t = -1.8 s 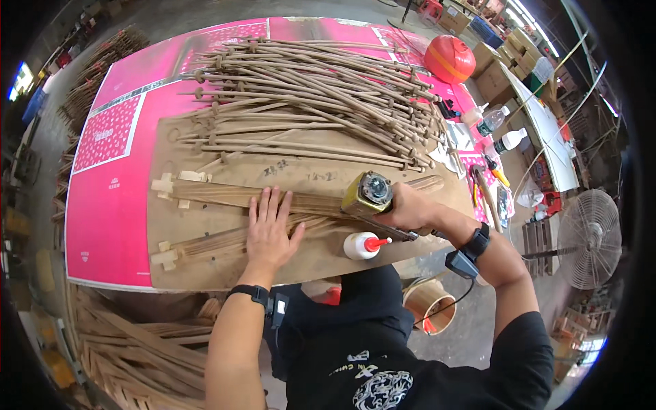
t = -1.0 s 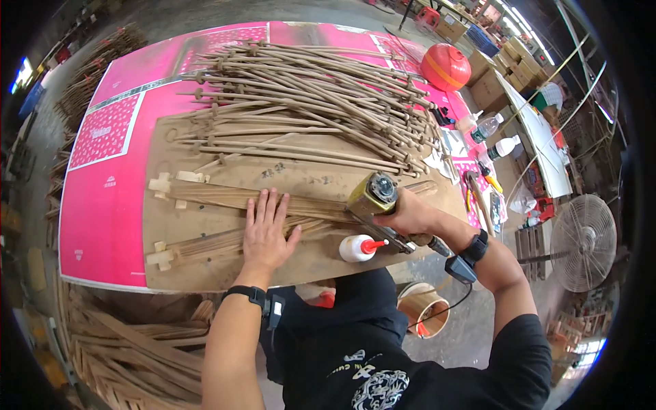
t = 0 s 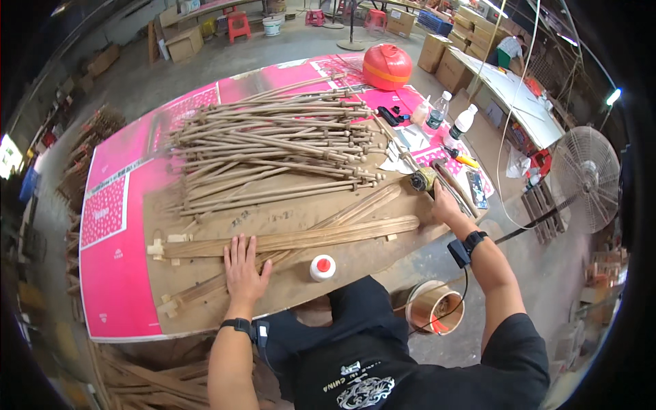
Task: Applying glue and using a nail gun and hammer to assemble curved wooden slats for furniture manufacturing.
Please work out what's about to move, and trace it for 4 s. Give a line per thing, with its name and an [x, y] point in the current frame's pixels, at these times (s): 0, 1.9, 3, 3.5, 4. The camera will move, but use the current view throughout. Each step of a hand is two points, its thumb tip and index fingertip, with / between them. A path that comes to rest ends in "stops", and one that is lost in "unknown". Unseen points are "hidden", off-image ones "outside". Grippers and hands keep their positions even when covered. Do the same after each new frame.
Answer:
white glue bottle with red nozzle: [323, 268] [323, 268] [323, 268] [323, 267] [336, 282]
left hand: [268, 263]/[252, 238] [291, 324]/[288, 318] [304, 337]/[301, 333] [324, 327]/[316, 327] [332, 321]/[327, 322]
right hand: [436, 206]/[437, 179] [406, 356]/[409, 356] [383, 296]/[382, 287] [323, 283]/[323, 256] [343, 301]/[338, 272]

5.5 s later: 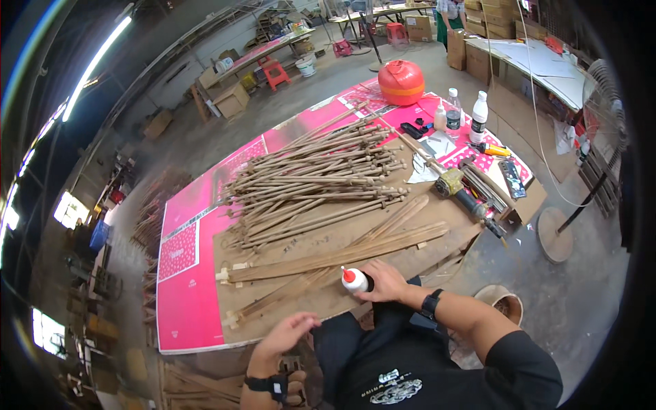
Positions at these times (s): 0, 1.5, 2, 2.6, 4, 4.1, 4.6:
thin wooden rod with collars and ball tip: [323, 224] [331, 272] [319, 280] [322, 276] [321, 272] [322, 272] [337, 260]
left hand: [313, 324]/[321, 321] [305, 291]/[305, 281] [315, 289]/[314, 278] [333, 276]/[329, 265] [320, 281]/[317, 273] [319, 283]/[317, 276] [315, 283]/[313, 276]

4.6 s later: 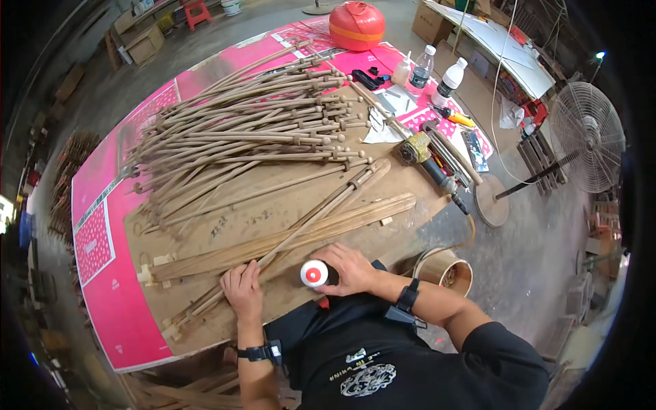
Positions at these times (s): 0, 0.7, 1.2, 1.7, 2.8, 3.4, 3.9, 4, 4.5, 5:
white glue bottle with red nozzle: [315, 274] [401, 216] [412, 209] [411, 210] [396, 194] [395, 192] [395, 191] [394, 196] [342, 238] [335, 234]
right hand: [319, 287]/[314, 258] [392, 241]/[403, 213] [411, 222]/[423, 202] [410, 222]/[424, 199] [398, 200]/[411, 183] [398, 196]/[410, 178] [397, 195]/[409, 178] [397, 199]/[408, 182] [345, 245]/[354, 221] [338, 241]/[346, 217]

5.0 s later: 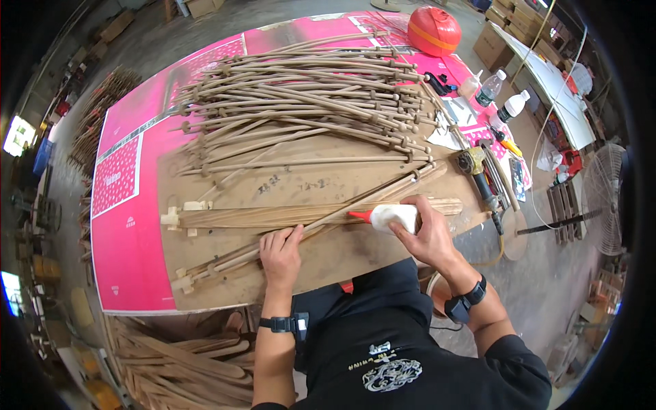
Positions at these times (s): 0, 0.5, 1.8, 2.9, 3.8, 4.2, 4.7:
white glue bottle with red nozzle: [392, 218] [395, 225] [243, 274] [254, 278] [370, 256] [359, 256] [362, 256]
left hand: [299, 238]/[301, 227] [300, 237]/[301, 227] [317, 246]/[306, 220] [313, 244]/[307, 220] [301, 234]/[303, 227] stops
right hand: [393, 226]/[405, 204] [397, 232]/[408, 209] [259, 281]/[252, 254] [265, 284]/[269, 257] [363, 268]/[371, 241] [352, 268]/[356, 239] [430, 226]/[445, 197]

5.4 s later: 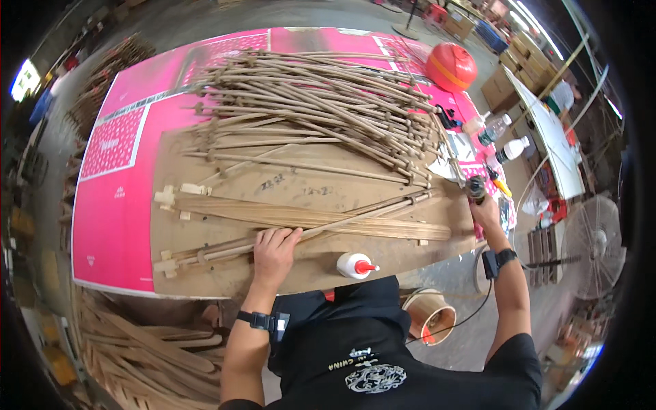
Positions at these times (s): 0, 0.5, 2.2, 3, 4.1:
yellow pneumatic nail gun: [479, 200] [406, 215] [379, 214] [367, 218] [369, 218]
right hand: [471, 205]/[477, 197] [399, 226]/[398, 201] [374, 230]/[370, 215] [367, 239]/[365, 223] [365, 233]/[369, 225]

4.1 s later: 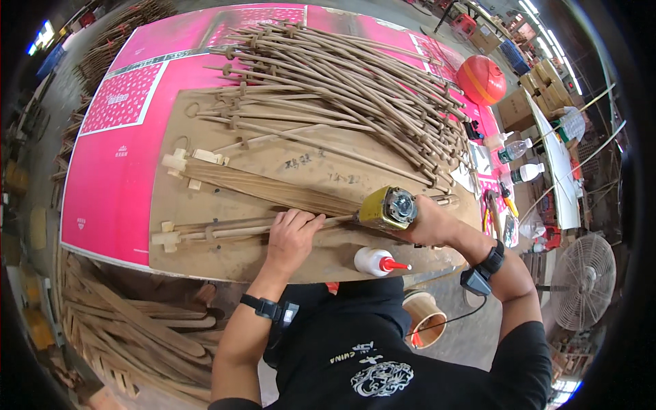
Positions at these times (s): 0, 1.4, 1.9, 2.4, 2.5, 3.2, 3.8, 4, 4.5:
yellow pneumatic nail gun: [396, 215] [476, 224] stops
white glue bottle with red nozzle: [374, 262] [374, 262] [374, 262] [358, 262] [358, 261] [368, 260] stops
thin wooden rod with collars and ball tip: [336, 152] [336, 152] [344, 159] [352, 167] [353, 173] [342, 206] [326, 205] stops
left hand: [318, 228]/[322, 218] [308, 224]/[312, 213] [323, 163]/[329, 150] [331, 164]/[333, 157] [332, 171]/[335, 164] [325, 206]/[327, 198] [328, 211]/[333, 203] [334, 215]/[339, 208] [336, 216]/[342, 209]
right hand: [390, 230]/[393, 222] [470, 236]/[483, 216] [418, 267]/[426, 243] [356, 279]/[362, 246] [356, 277]/[362, 246] [359, 278]/[369, 247] [363, 275]/[372, 247] stops

